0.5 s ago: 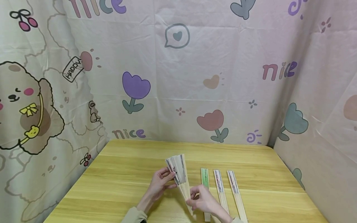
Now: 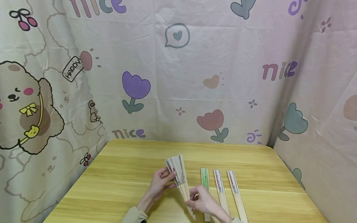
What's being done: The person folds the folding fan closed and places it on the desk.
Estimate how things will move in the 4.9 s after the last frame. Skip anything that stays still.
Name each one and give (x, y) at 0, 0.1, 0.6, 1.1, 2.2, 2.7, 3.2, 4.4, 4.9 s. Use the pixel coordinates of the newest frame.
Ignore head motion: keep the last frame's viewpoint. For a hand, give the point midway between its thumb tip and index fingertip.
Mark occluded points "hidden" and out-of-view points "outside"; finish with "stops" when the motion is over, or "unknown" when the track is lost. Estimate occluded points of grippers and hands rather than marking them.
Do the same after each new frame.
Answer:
left hand: (173, 173) (173, 174) (173, 175) (173, 174) (174, 174) (174, 174) (174, 172) (178, 175) (179, 178)

